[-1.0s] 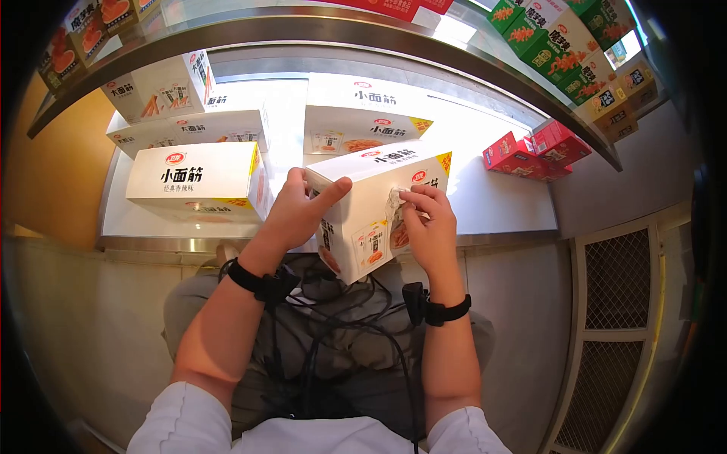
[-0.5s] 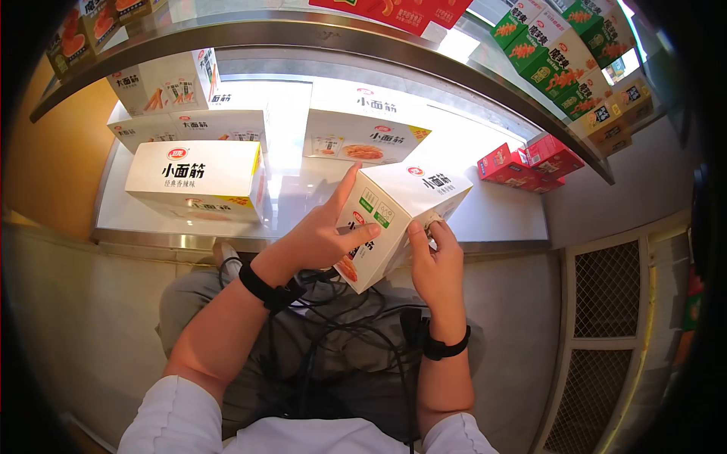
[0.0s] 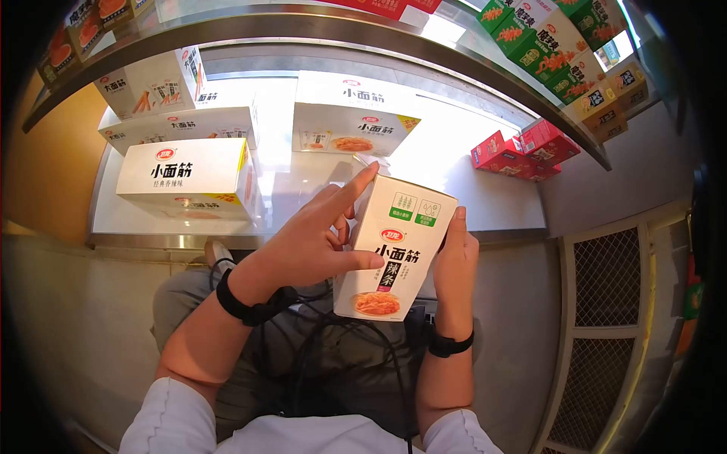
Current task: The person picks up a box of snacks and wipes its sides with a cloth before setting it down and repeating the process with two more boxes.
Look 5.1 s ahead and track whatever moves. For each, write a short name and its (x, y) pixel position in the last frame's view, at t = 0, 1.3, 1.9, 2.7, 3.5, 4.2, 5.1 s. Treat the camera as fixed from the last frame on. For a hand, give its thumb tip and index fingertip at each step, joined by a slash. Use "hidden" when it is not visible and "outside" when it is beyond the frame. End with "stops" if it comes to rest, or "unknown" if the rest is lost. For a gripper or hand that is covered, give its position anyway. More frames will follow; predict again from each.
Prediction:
white snack box: (395, 244) (383, 229) (395, 228) (388, 211) (362, 206) (357, 198) (353, 185)
crumpled white cloth: hidden (403, 194) (432, 201) (374, 214) (384, 205) (399, 206) (383, 250)
left hand: (376, 266)/(370, 168) (392, 264)/(387, 175) (383, 243)/(363, 146) (357, 211)/(351, 147) (356, 195)/(335, 146) (335, 169)/(315, 136) (308, 145)/(299, 131)
right hand: (459, 208)/(425, 218) (403, 231)/(399, 201) (446, 218)/(445, 194) (392, 238)/(375, 218) (400, 233)/(385, 215) (418, 230)/(405, 215) (401, 263)/(389, 257)

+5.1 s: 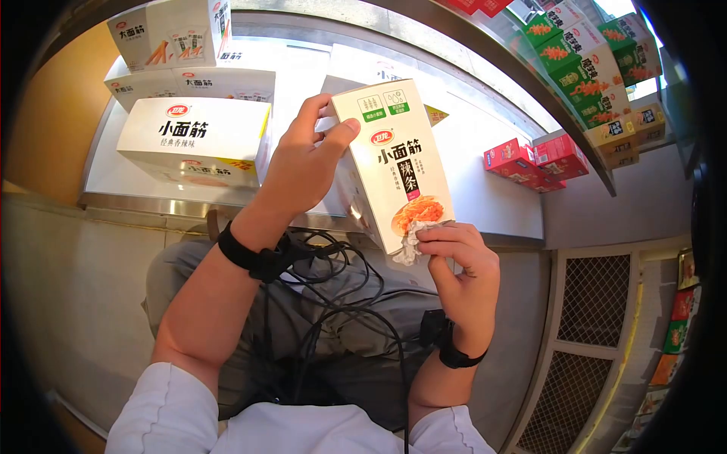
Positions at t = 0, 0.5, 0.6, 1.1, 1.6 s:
white snack box: (392, 170) (403, 179) stops
crumpled white cloth: (413, 242) (447, 200) (445, 203) (468, 204) (484, 199)
left hand: (354, 121)/(339, 105) (384, 152)/(358, 113) (384, 154)/(363, 118) (361, 150)/(359, 134) (338, 142)/(325, 157)
right hand: (430, 257)/(420, 250) (450, 230)/(465, 203) (439, 232)/(460, 199) (437, 226)/(464, 198) (454, 221)/(476, 200)

